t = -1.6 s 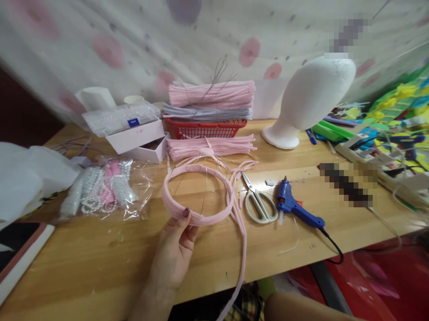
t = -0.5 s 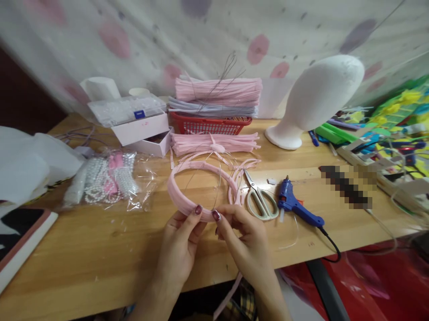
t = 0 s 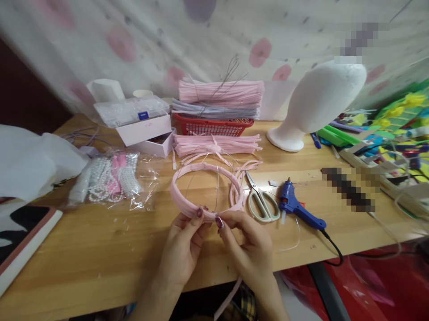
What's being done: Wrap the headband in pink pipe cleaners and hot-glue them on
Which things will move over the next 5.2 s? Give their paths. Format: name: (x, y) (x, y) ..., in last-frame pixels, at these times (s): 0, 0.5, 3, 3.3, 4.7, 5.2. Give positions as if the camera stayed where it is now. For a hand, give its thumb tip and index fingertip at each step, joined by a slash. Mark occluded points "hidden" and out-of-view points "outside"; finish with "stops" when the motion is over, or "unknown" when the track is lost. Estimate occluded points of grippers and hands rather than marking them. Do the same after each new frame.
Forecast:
blue hot glue gun: (296, 205) (294, 205) hidden (275, 256) (302, 236) (311, 204)
right hand: (222, 224)/(218, 221) (295, 216)/(296, 202) unknown

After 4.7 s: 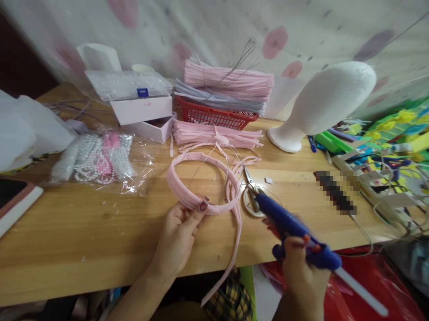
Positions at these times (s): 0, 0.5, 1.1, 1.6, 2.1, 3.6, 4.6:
blue hot glue gun: (295, 232) (303, 203) (306, 207) stops
right hand: (286, 226)/(274, 225) (297, 201)/(298, 206) (258, 224)/(264, 219) (220, 208)/(217, 203) (220, 208)/(218, 206) (221, 207)/(219, 211) (222, 207)/(220, 211)

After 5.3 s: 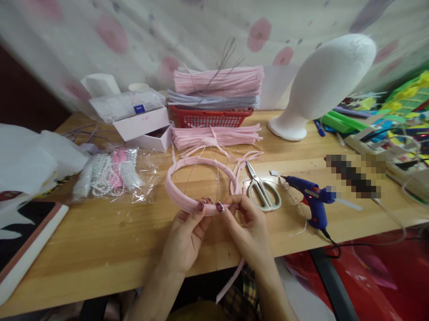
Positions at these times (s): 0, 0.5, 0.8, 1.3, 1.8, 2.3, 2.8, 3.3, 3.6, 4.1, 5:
left hand: (207, 205)/(202, 202) (207, 206)/(201, 202) (207, 205)/(200, 201) (196, 206)/(192, 199) (193, 205)/(188, 199) (200, 204)/(191, 200) (202, 205)/(194, 200) stops
right hand: (222, 205)/(224, 210) (225, 200)/(223, 210) (249, 195)/(243, 202) (286, 195)/(288, 184) (284, 212)/(260, 251) (230, 207)/(225, 196) (215, 211)/(211, 206) (214, 212)/(210, 210) (214, 211)/(210, 210) (217, 211)/(211, 206) (217, 208)/(214, 211)

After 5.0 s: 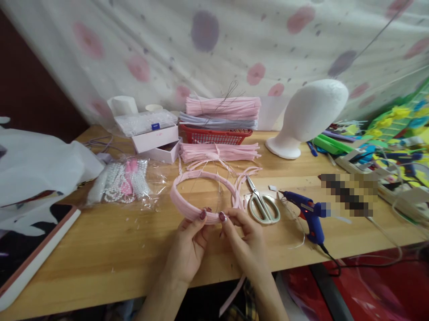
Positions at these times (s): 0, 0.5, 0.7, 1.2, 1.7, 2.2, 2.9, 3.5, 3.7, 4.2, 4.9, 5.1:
left hand: (207, 214)/(202, 209) (205, 212)/(199, 209) (204, 213)/(199, 208) (205, 213)/(198, 208) (206, 212)/(200, 207) (205, 210)/(200, 207) (201, 213)/(203, 209) (200, 211)/(198, 204) (199, 215)/(195, 212) (177, 212)/(174, 209) (179, 216)/(174, 213) (178, 217)/(174, 212)
right hand: (222, 216)/(218, 219) (262, 209)/(254, 223) (263, 211)/(252, 221) (252, 212)/(244, 207) (244, 219)/(240, 206) (219, 216)/(213, 214) (225, 217)/(218, 222) (228, 223)/(219, 219) (224, 226)/(215, 219) (262, 200)/(252, 189) (226, 155)/(230, 154) (226, 155)/(229, 151)

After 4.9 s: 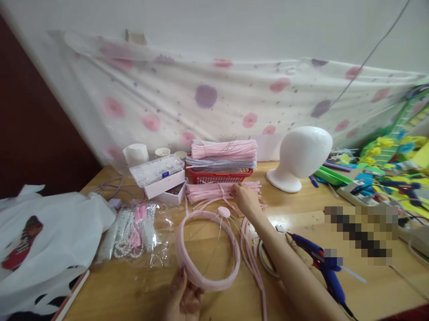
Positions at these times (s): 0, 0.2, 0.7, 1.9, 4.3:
pink headband ring with wire spokes: (208, 249) (207, 249) (206, 248) (207, 247) (203, 241)
single pink pipe cleaner: hidden hidden hidden (221, 180) (136, 275)
left hand: (188, 273)/(182, 267) (187, 274)/(182, 267) (183, 272)/(183, 266) (185, 272)/(182, 268) outside/(122, 293)
right hand: (230, 194)/(233, 192) (230, 194)/(232, 190) (232, 189)/(234, 185) (226, 185)/(227, 187) unknown

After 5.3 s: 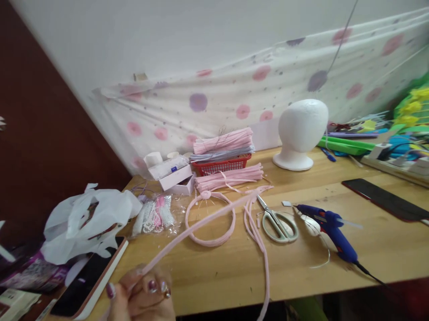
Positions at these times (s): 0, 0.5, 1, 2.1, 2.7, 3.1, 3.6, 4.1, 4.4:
pink headband ring with wire spokes: (210, 218) (210, 218) (210, 218) (210, 218) (210, 218) (210, 218) (210, 218) (215, 207) (232, 220)
single pink pipe cleaner: (180, 238) (217, 282) (243, 298) (256, 250) (229, 248) (252, 232) (250, 244) (246, 231) (251, 230)
left hand: (116, 278)/(142, 271) (163, 265)/(175, 284) (226, 284)/(240, 305) (184, 244)/(188, 244) (196, 233)/(195, 247) (198, 232)/(197, 230) (193, 237)/(188, 238) (192, 238)/(193, 231) (205, 243)/(210, 237)

